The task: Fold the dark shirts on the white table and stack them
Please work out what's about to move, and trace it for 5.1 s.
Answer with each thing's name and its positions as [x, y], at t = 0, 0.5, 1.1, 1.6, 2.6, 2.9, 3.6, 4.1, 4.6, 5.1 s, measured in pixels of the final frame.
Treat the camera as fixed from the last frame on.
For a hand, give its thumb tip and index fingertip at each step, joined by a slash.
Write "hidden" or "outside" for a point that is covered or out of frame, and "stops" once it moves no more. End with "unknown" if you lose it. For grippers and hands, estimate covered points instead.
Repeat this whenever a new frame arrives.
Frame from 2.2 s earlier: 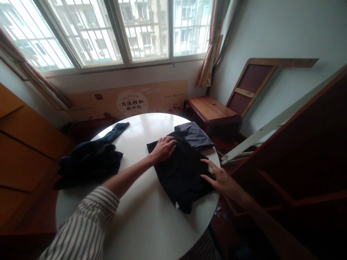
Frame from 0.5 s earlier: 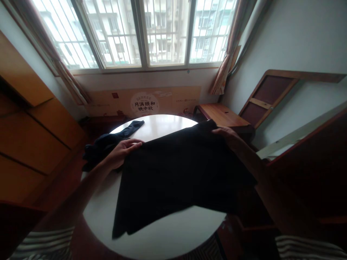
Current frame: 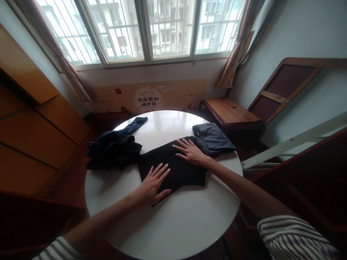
black polo shirt with striped sleeve: [172, 170] [172, 168] [177, 169] [176, 169] [172, 179] [174, 183] [174, 187] [164, 183] [167, 185] [171, 176]
left hand: [171, 192]/[173, 171] [163, 199]/[166, 198] [157, 166]/[161, 158] [147, 162]/[148, 156] [174, 141]/[173, 139] [166, 145]/[165, 144] [187, 177]/[188, 177] [112, 156]/[116, 156] [161, 175]/[158, 160] [175, 208]/[184, 205]
right hand: [177, 155]/[173, 146] [176, 153]/[175, 143] [187, 140]/[193, 137] [186, 141]/[183, 138] [199, 164]/[196, 160] [194, 154]/[188, 153] [194, 157]/[191, 154] [189, 163]/[189, 164] [190, 162]/[187, 161] [184, 158]/[182, 150]

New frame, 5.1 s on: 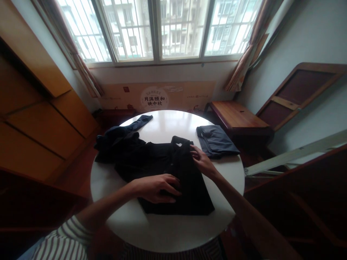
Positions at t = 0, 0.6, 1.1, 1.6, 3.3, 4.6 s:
black polo shirt with striped sleeve: [172, 173] [170, 181] [177, 176] [166, 156] [169, 145] [175, 160]
left hand: [174, 203]/[183, 201] [168, 169]/[178, 161] [177, 164]/[180, 157] [156, 130]/[156, 131] [151, 123]/[150, 121] [161, 137]/[150, 129]
right hand: [186, 157]/[185, 149] [184, 165]/[182, 157] unknown

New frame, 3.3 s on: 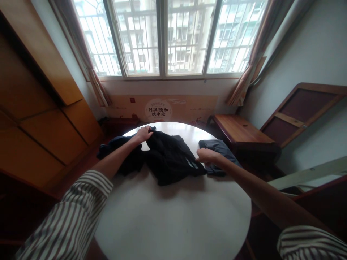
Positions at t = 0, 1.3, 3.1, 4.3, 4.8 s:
black polo shirt with striped sleeve: [171, 157] [176, 175] [179, 170] [178, 177] [180, 175]
left hand: [154, 135]/[153, 132] [162, 149]/[153, 141] [168, 145]/[169, 141] [172, 157]/[172, 150] unknown

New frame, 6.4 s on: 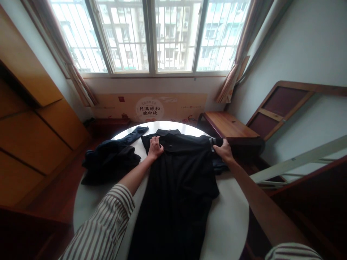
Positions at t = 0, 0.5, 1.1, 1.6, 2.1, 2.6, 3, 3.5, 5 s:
black polo shirt with striped sleeve: [175, 189] [172, 190] [170, 184] [172, 185] [175, 189] [175, 186] [175, 188] [174, 192] [180, 183]
left hand: [161, 145]/[160, 137] [139, 138]/[140, 134] [165, 139]/[162, 134] [165, 138]/[162, 133] [167, 155]/[169, 152] [125, 252]/[144, 239] [108, 258]/[129, 248] [104, 248]/outside [176, 157]/[173, 148]
right hand: [214, 145]/[218, 139] [205, 141]/[205, 136] [174, 138]/[177, 134] [174, 165]/[179, 165] [230, 223]/[221, 220] [256, 240]/[233, 233] [266, 253]/[244, 248] [239, 222]/[231, 227] [207, 135]/[210, 136]

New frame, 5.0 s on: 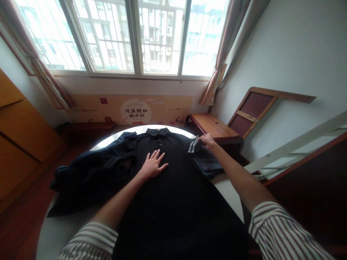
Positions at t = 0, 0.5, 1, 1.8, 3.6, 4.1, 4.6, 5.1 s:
black polo shirt with striped sleeve: [173, 191] [172, 190] [171, 190] [168, 187] [162, 192] [163, 192] [170, 188] [166, 186]
right hand: [197, 139]/[200, 138] [191, 131]/[192, 131] [182, 133]/[185, 133] [170, 137]/[171, 133] unknown

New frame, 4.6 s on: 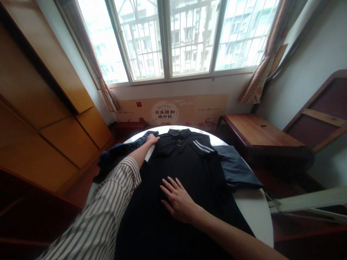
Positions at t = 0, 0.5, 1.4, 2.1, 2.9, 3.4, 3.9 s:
black polo shirt with striped sleeve: [179, 188] [179, 187] [179, 195] [177, 197] [176, 210] [178, 216] [181, 188]
right hand: [162, 203]/[160, 187] [163, 203]/[159, 186] [166, 203]/[163, 192] outside outside unknown

